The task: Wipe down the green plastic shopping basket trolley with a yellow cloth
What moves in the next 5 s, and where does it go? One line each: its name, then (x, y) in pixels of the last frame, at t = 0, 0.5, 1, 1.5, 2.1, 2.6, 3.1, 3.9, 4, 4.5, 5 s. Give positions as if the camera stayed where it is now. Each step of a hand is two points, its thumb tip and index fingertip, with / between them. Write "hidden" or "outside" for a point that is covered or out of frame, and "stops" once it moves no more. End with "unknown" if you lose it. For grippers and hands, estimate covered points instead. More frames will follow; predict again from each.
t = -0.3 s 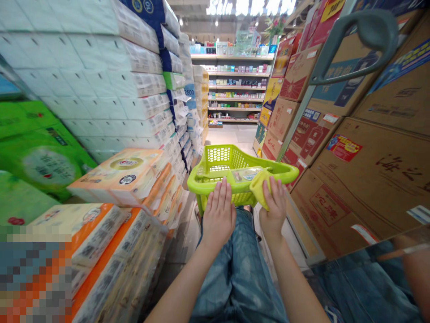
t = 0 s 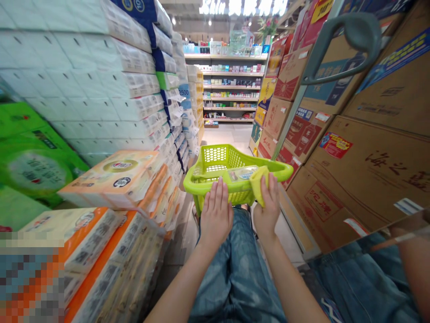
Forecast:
yellow cloth: (258, 183) (270, 182) (249, 187) (234, 189) (239, 188) (272, 183) (260, 185) (273, 183) (258, 185) (274, 183) (246, 186)
right hand: (262, 202)/(263, 177) (273, 200)/(275, 175) (259, 200)/(253, 180) (243, 202)/(235, 183) (249, 203)/(245, 182) (270, 202)/(274, 177) (266, 201)/(264, 178) (271, 201)/(277, 177) (260, 202)/(264, 179) (272, 200)/(277, 176) (258, 201)/(253, 181)

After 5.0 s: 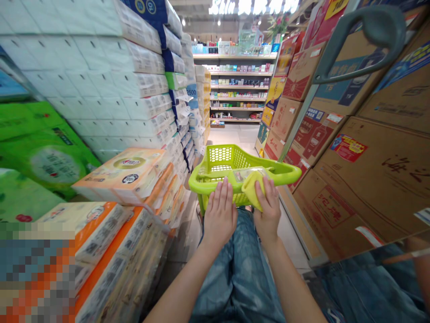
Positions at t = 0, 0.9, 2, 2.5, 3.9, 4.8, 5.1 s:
yellow cloth: (251, 188) (278, 183) (241, 191) (249, 189) (238, 190) (242, 189) (276, 183)
right hand: (263, 203)/(258, 182) (278, 203)/(283, 177) (252, 205)/(246, 187) (257, 205)/(256, 180) (250, 205)/(246, 183) (256, 205)/(248, 183) (276, 205)/(280, 176)

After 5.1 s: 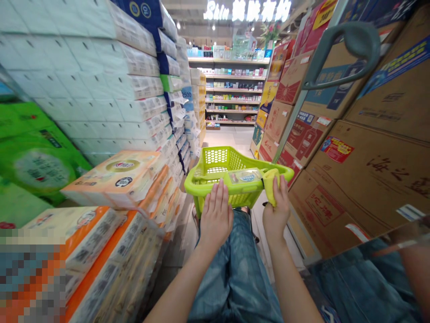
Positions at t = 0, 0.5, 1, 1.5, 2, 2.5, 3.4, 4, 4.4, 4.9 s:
yellow cloth: (270, 184) (259, 186) (233, 189) (254, 186) (272, 184) (246, 190) (271, 185) (272, 185) (233, 191) (252, 188)
right hand: (270, 205)/(274, 177) (267, 203)/(263, 179) (246, 204)/(235, 182) (259, 204)/(258, 177) (273, 204)/(275, 177) (257, 205)/(251, 183) (270, 203)/(276, 179) (273, 203)/(275, 179) (244, 204)/(238, 185) (257, 205)/(258, 181)

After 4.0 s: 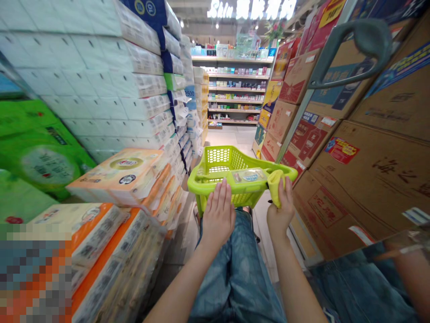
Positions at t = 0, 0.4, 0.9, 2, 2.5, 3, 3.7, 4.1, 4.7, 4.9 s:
yellow cloth: (275, 186) (236, 191) (255, 188) (265, 185) (236, 191) (248, 189) (246, 188) (272, 186) (263, 187) (272, 185)
right hand: (275, 203)/(279, 179) (247, 204)/(241, 185) (260, 205)/(261, 181) (271, 202)/(271, 179) (248, 204)/(241, 185) (255, 204)/(255, 182) (253, 204)/(253, 181) (274, 203)/(277, 179) (269, 203)/(269, 181) (271, 203)/(277, 178)

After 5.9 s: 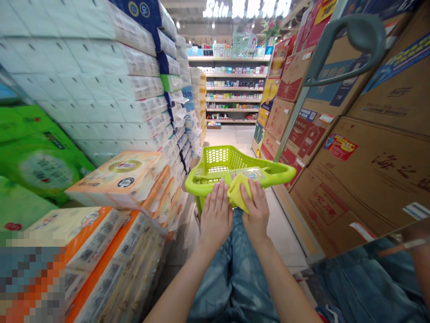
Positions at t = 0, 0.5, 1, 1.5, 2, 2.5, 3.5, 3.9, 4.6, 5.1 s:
yellow cloth: (237, 190) (243, 189) (276, 184) (240, 190) (242, 189) (275, 184) (235, 192) (273, 186) (270, 186) (232, 190)
right hand: (250, 203)/(241, 184) (252, 204)/(250, 181) (277, 202)/(281, 176) (252, 203)/(244, 183) (252, 205)/(248, 181) (277, 202)/(280, 176) (246, 207)/(241, 186) (272, 201)/(278, 180) (271, 202)/(276, 182) (240, 203)/(234, 188)

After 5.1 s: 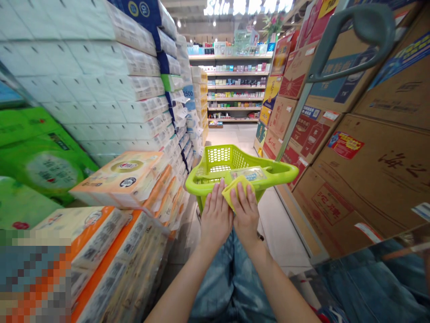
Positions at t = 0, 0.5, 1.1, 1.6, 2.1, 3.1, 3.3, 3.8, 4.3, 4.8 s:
yellow cloth: (233, 190) (270, 186) (274, 186) (240, 191) (245, 190) (255, 188) (278, 185) (260, 186) (234, 192) (248, 189)
right hand: (241, 204)/(235, 188) (268, 201)/(276, 181) (273, 201)/(279, 181) (253, 205)/(248, 189) (253, 206)/(255, 185) (266, 203)/(263, 182) (276, 203)/(285, 177) (270, 204)/(268, 180) (246, 207)/(237, 188) (256, 205)/(256, 182)

